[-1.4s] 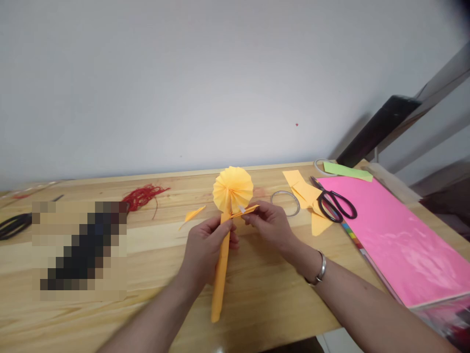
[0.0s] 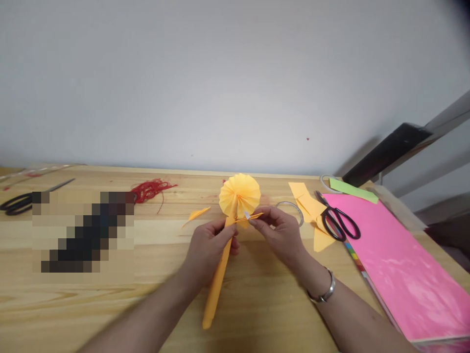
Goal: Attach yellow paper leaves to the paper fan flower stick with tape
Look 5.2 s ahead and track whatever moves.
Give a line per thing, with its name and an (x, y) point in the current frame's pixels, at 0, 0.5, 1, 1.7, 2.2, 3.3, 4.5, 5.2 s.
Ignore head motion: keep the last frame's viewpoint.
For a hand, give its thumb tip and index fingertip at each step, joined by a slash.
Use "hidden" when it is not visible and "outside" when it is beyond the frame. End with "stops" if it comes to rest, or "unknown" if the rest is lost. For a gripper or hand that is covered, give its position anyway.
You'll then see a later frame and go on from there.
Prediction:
left hand: (236, 225)/(238, 233) (236, 226)/(239, 234) (237, 226)/(239, 233) (240, 222)/(227, 212) (242, 224)/(244, 210) stops
right hand: (252, 220)/(252, 217) (255, 220)/(254, 216) (252, 219)/(255, 215) (253, 218)/(260, 202) (254, 219)/(256, 208) (254, 220)/(252, 221) stops

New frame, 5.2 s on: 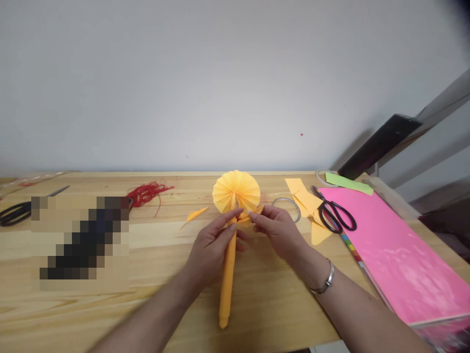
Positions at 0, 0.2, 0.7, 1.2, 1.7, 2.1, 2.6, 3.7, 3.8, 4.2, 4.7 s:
yellow paper fan flower on a stick: (233, 214) (233, 214) (231, 217) (231, 217) (231, 217) (232, 218) (231, 220) (220, 225) stops
yellow paper leaf: (248, 219) (247, 220) (246, 216) (247, 216) (248, 216) (247, 225) (246, 226) (239, 232) stops
left hand: (238, 224)/(241, 211) (239, 225)/(243, 214) (235, 223)/(237, 209) (235, 224)/(237, 210) (238, 224)/(240, 211) (239, 227)/(241, 211) (237, 223)/(208, 201) (237, 223)/(236, 223) stops
right hand: (250, 213)/(250, 219) (250, 213)/(250, 221) (254, 208)/(251, 222) (248, 222)/(255, 230) (252, 218)/(248, 215) (251, 213)/(254, 221) (250, 216)/(251, 222) (242, 226)/(244, 230) (243, 226)/(244, 226) (244, 227)/(246, 220) (244, 228)/(245, 220)

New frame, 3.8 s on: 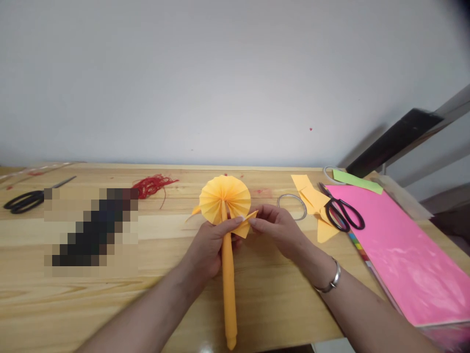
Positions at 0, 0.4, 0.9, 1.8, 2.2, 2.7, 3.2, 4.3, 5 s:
yellow paper fan flower on a stick: (225, 220) (226, 220) (225, 219) (226, 220) (226, 221) (227, 221) (229, 220) (234, 218) (242, 216)
yellow paper leaf: (245, 227) (245, 226) (243, 226) (245, 227) (245, 228) (245, 228) (246, 228) (248, 227) (254, 217)
right hand: (249, 221)/(250, 220) (251, 222)/(252, 215) (250, 222)/(252, 215) (249, 222)/(248, 222) (249, 223)/(249, 223) (249, 222)/(249, 221) (247, 225)/(247, 223) (251, 221)/(255, 223) (257, 211)/(260, 213)

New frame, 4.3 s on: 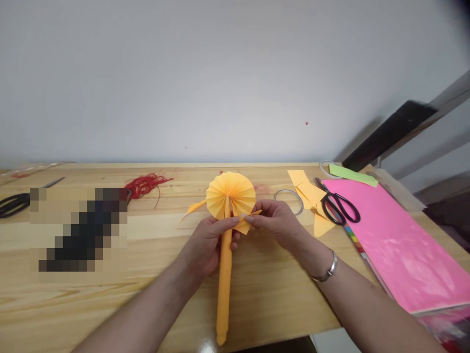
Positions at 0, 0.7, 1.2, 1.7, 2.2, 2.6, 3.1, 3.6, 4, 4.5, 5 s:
yellow paper fan flower on a stick: (228, 216) (237, 213) (241, 209) (236, 207) (238, 212) (243, 220) (244, 227) stops
yellow paper leaf: (244, 224) (250, 213) (254, 205) (247, 202) (248, 210) (254, 213) (253, 216) (253, 216) hidden hidden hidden
yellow paper leaf: (195, 207) (195, 207) (195, 207) (195, 207) (195, 207) (195, 207) (200, 203) (204, 200) (234, 226) (245, 229) (241, 228)
small white tape backing scrap: hidden hidden hidden (260, 212) (269, 202) hidden hidden hidden (270, 202) stops
left hand: (242, 220)/(242, 220) (240, 221)/(244, 218) (244, 224)/(245, 218) (240, 216)/(232, 212) (242, 220)/(229, 224) (244, 226)/(237, 232) (198, 195)/(196, 195) (201, 204)/(198, 214) (240, 215)/(234, 226) (249, 227)/(249, 237) (244, 222)/(240, 226)
right hand: (246, 218)/(251, 220) (253, 208)/(256, 210) (269, 186)/(258, 194) (276, 193)/(273, 193) (275, 202)/(269, 201) (270, 204)/(263, 207) (267, 196)/(270, 210) (261, 201)/(264, 214) (241, 218)/(239, 225) (248, 211)/(254, 223) (245, 212)/(248, 226)

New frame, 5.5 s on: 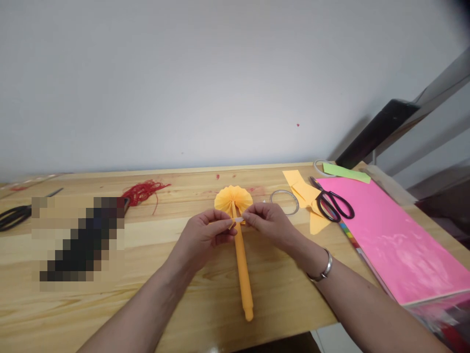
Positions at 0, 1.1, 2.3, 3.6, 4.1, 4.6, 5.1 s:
left hand: (235, 221)/(231, 222) (240, 222)/(241, 226) (236, 227)/(245, 223) (236, 226)/(242, 223) stops
right hand: (243, 216)/(248, 225) (244, 221)/(240, 224) (247, 225)/(241, 227) (244, 222)/(242, 224) stops

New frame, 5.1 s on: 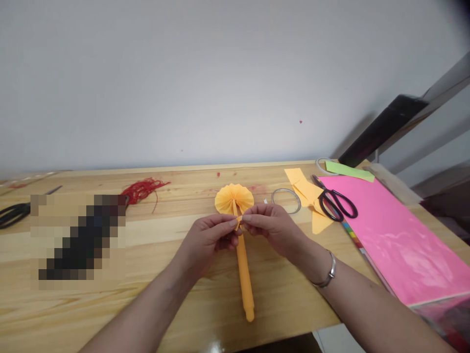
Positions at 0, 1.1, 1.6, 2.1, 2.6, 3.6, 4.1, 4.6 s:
yellow paper leaf: (239, 223) (240, 227) (241, 222) (240, 246) (234, 217) (247, 207) (243, 210) (240, 218)
left hand: (239, 222)/(242, 225) (241, 225)/(245, 231) (239, 222)/(244, 226) (245, 227)/(247, 230) (233, 216)/(230, 217) (235, 215)/(236, 220) (236, 224)/(242, 218) (234, 226)/(244, 219)
right hand: (244, 218)/(246, 223) (239, 220)/(240, 214) (245, 208)/(249, 219) (243, 217)/(246, 226) (239, 222)/(241, 225) (252, 214)/(248, 215) (243, 222)/(241, 231) (243, 222)/(245, 233)

